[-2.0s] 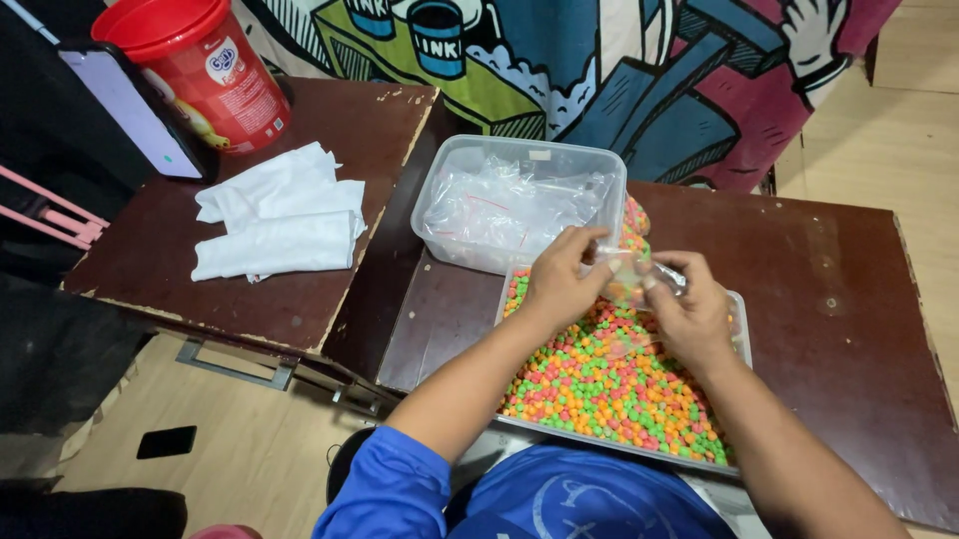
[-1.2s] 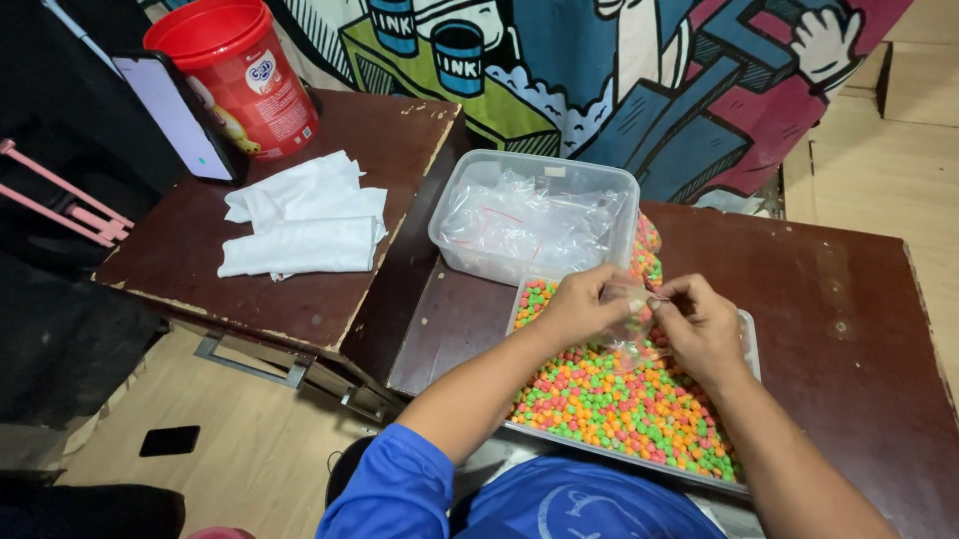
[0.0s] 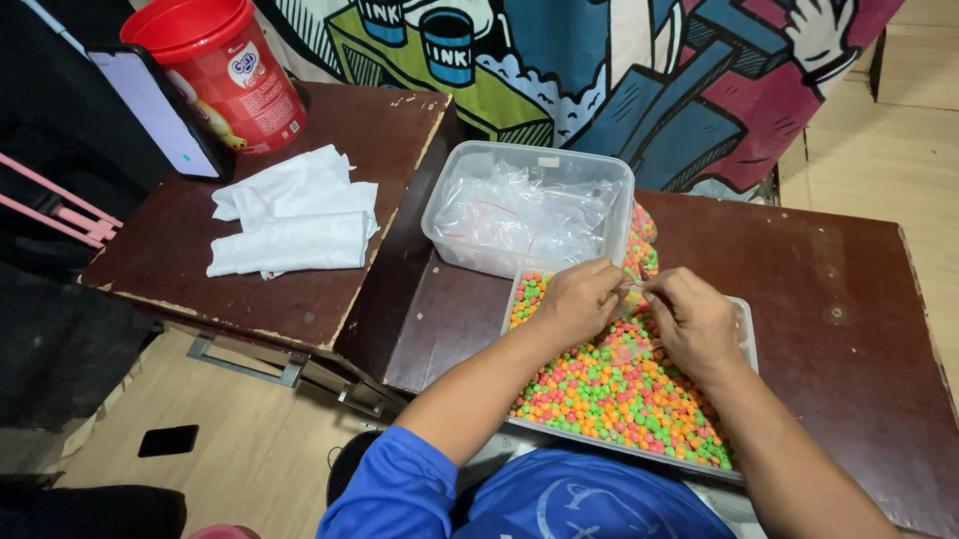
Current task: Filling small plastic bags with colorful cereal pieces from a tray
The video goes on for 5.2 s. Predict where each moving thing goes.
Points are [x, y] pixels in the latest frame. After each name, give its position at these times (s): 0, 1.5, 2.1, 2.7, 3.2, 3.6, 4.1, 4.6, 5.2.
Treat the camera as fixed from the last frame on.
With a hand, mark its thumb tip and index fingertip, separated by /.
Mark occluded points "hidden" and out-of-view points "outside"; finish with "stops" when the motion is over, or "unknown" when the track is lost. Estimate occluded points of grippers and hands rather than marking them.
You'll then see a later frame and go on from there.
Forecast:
small clear plastic bag: [632, 307] [646, 284] [650, 279] [616, 311] [619, 307] [612, 292] [614, 288] [611, 298] [609, 295]
clear plastic spoon: [641, 349] [641, 349] [641, 349] [641, 349] [641, 349] [641, 349] [644, 292] [641, 340] [658, 298]
left hand: [621, 296]/[621, 289] [609, 279]/[614, 270] [607, 266]/[595, 234] [623, 326]/[642, 275] [626, 314]/[622, 286] [622, 304]/[608, 266] [623, 299]/[606, 261] [623, 305]/[607, 275] [612, 304]/[603, 278]
right hand: [647, 292]/[642, 286] [688, 271]/[685, 269] [701, 270]/[696, 269] [615, 336]/[610, 311] [621, 331]/[610, 314] [646, 346]/[653, 334] [663, 310]/[660, 298] [654, 332]/[658, 330] [701, 294]/[687, 296]

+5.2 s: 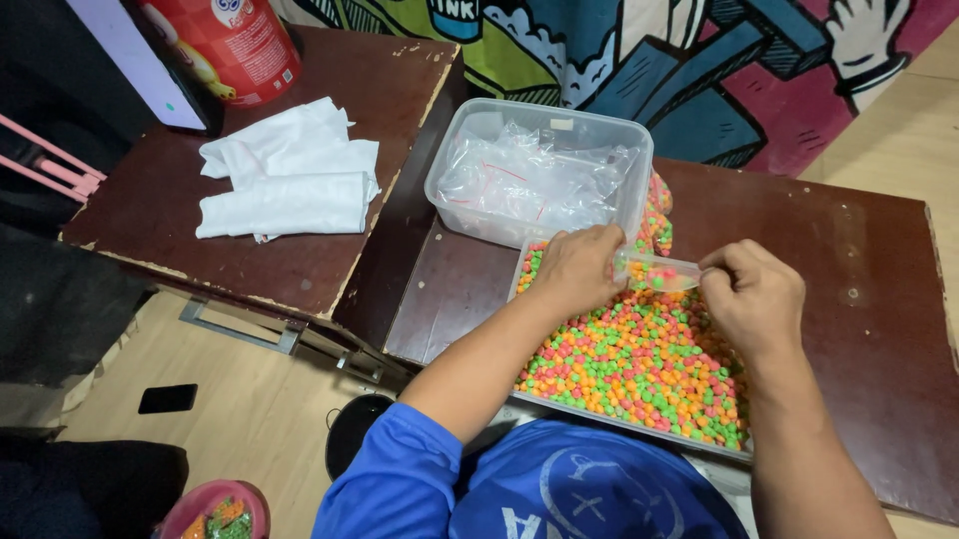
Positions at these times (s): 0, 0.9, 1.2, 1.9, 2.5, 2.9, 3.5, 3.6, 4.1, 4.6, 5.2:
clear plastic spoon: [674, 274] [660, 271] [650, 309] [667, 304] [671, 273] [683, 265] [654, 319] [658, 317] [669, 294] [658, 271] [647, 319]
left hand: [625, 279]/[617, 251] [638, 271]/[617, 241] [636, 276]/[617, 246] [636, 276]/[614, 246] [635, 297]/[624, 266] [636, 280]/[622, 251] [637, 277]/[618, 247] [637, 277]/[618, 249] [633, 279]/[617, 252] [640, 296]/[625, 263] [641, 269]/[618, 240]
right hand: [721, 272]/[706, 273] [694, 279]/[683, 271] [672, 305]/[659, 304] [697, 291]/[693, 295] [711, 271]/[698, 266] [723, 265]/[710, 260] [679, 307]/[671, 305] [686, 301]/[676, 300] [700, 286]/[696, 287] [686, 268]/[678, 265] [676, 311]/[662, 304]

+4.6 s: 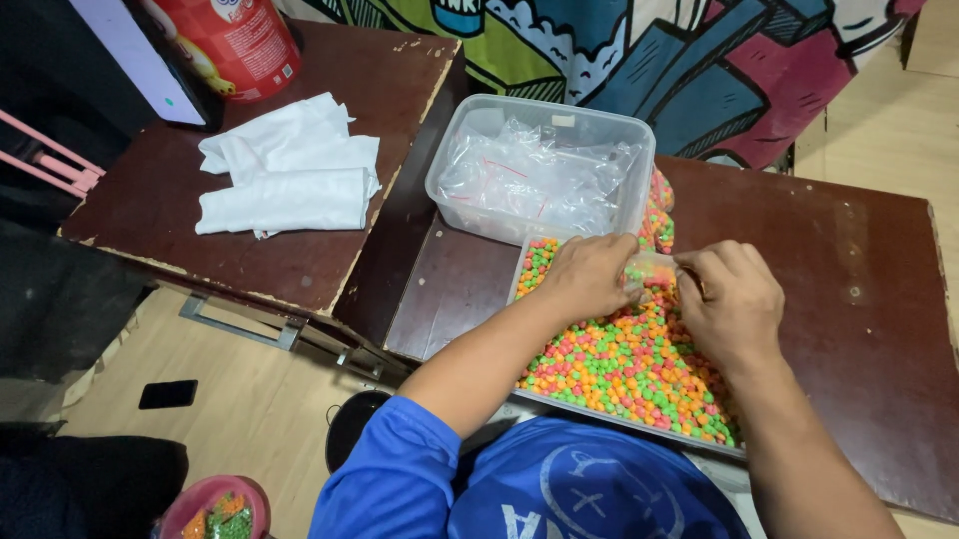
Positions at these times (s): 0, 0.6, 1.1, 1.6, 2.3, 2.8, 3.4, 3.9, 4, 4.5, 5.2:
small clear plastic bag: [635, 277] [623, 257] [623, 258] [637, 277] [622, 255] [624, 256] [623, 257] [623, 264] [623, 268] [636, 279] [619, 250]
clear plastic spoon: [659, 268] [648, 316] [656, 307] [665, 272] [644, 308] [654, 310] [657, 315] [673, 286] [674, 279] [655, 270] [629, 344]
left hand: [641, 293]/[627, 259] [643, 266]/[619, 237] [639, 270]/[615, 241] [643, 293]/[628, 269] [641, 265]/[619, 234] [642, 266]/[618, 236] [638, 269]/[617, 238] [634, 275]/[616, 252] [633, 278]/[620, 253] [641, 293]/[634, 260] [641, 263]/[621, 226]
right hand: [688, 265]/[680, 262] [677, 309]/[663, 301] [686, 293]/[676, 297] [698, 275]/[694, 264] [672, 305]/[658, 298] [683, 296]/[674, 293] [689, 298]/[673, 300] [713, 280]/[704, 282] [725, 276]/[712, 277] [676, 282]/[668, 268] [646, 332]/[644, 330]

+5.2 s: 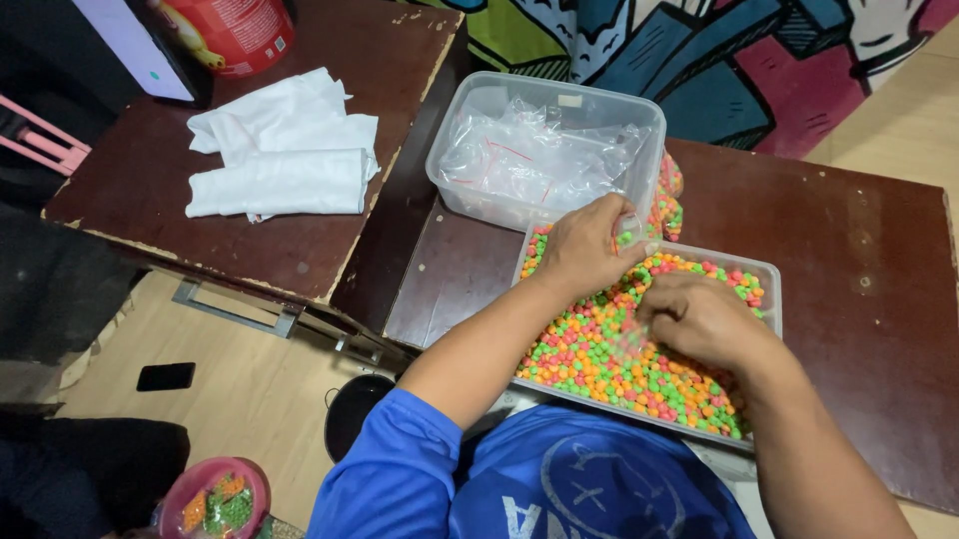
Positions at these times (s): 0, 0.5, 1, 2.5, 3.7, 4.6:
small clear plastic bag: [626, 238] [629, 241] [631, 244] [637, 265] [631, 244] [630, 249]
clear plastic spoon: [634, 335] [659, 281] [652, 306] [678, 264] [649, 311] [652, 322]
left hand: [649, 252]/[629, 214] [649, 258]/[633, 219] [651, 257]/[630, 223] [645, 283]/[630, 248] [648, 258]/[630, 223] [646, 261]/[630, 233]
right hand: [652, 323]/[650, 321] [673, 286]/[671, 279] [675, 296]/[673, 295] [726, 266]/[713, 264] [674, 300]/[665, 296] [681, 309]/[666, 308]

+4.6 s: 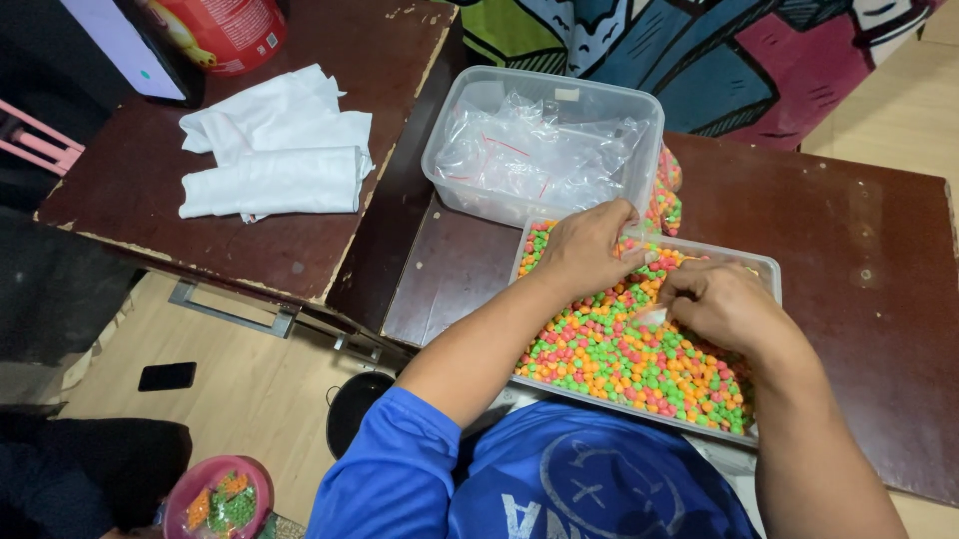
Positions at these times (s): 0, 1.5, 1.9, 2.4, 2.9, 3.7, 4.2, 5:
small clear plastic bag: [629, 244] [640, 260] [629, 243] [633, 242] [631, 244] [646, 265] [614, 228] [633, 252]
clear plastic spoon: [652, 317] [678, 245] [660, 275] [658, 316] [655, 309] [665, 258] [669, 256] [647, 308]
left hand: [645, 256]/[629, 227] [659, 273]/[632, 246] [649, 257]/[632, 224] [650, 256]/[631, 226] [649, 258]/[631, 226] [651, 286]/[643, 246] [637, 217]/[626, 197] [647, 268]/[632, 239]
right hand: [682, 303]/[666, 303] [713, 242]/[710, 238] [684, 275]/[686, 272] [681, 303]/[671, 303] [697, 301]/[668, 310] [683, 262]/[679, 251] [701, 259]/[696, 249] [679, 297]/[662, 305]

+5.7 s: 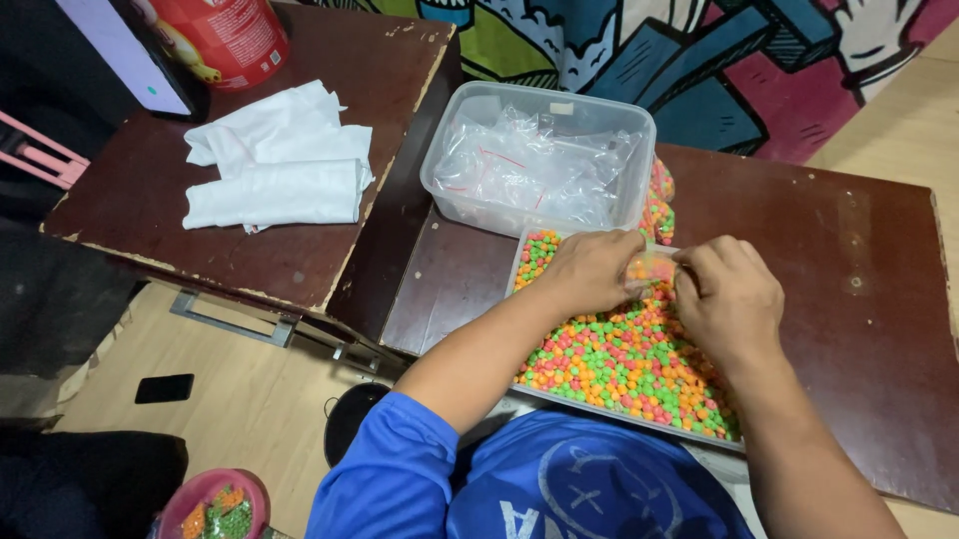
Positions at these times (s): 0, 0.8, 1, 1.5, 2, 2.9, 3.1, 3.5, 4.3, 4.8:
small clear plastic bag: [640, 274] [606, 233] [607, 236] [609, 236] [624, 259] [631, 263] [611, 241] [596, 243] [609, 238] [629, 265]
clear plastic spoon: [661, 266] [626, 344] [642, 302] [644, 311] [667, 290] [674, 249] [694, 238] [635, 292] [650, 300] [678, 274]
left hand: [645, 291]/[631, 259] [628, 222]/[615, 204] [631, 228]/[615, 208] [635, 236]/[616, 214] [641, 268]/[625, 242] [657, 280]/[635, 247] [633, 232]/[625, 218] [609, 203]/[614, 197] [632, 228]/[624, 210] [645, 278]/[628, 253]
right hand: [686, 267]/[683, 263] [644, 329]/[640, 329] [667, 292]/[664, 288] [667, 304]/[662, 299] [700, 279]/[692, 287] [710, 252]/[705, 247] [727, 245]/[724, 241] [669, 289]/[659, 283] [684, 287]/[668, 292] [721, 271]/[710, 271]

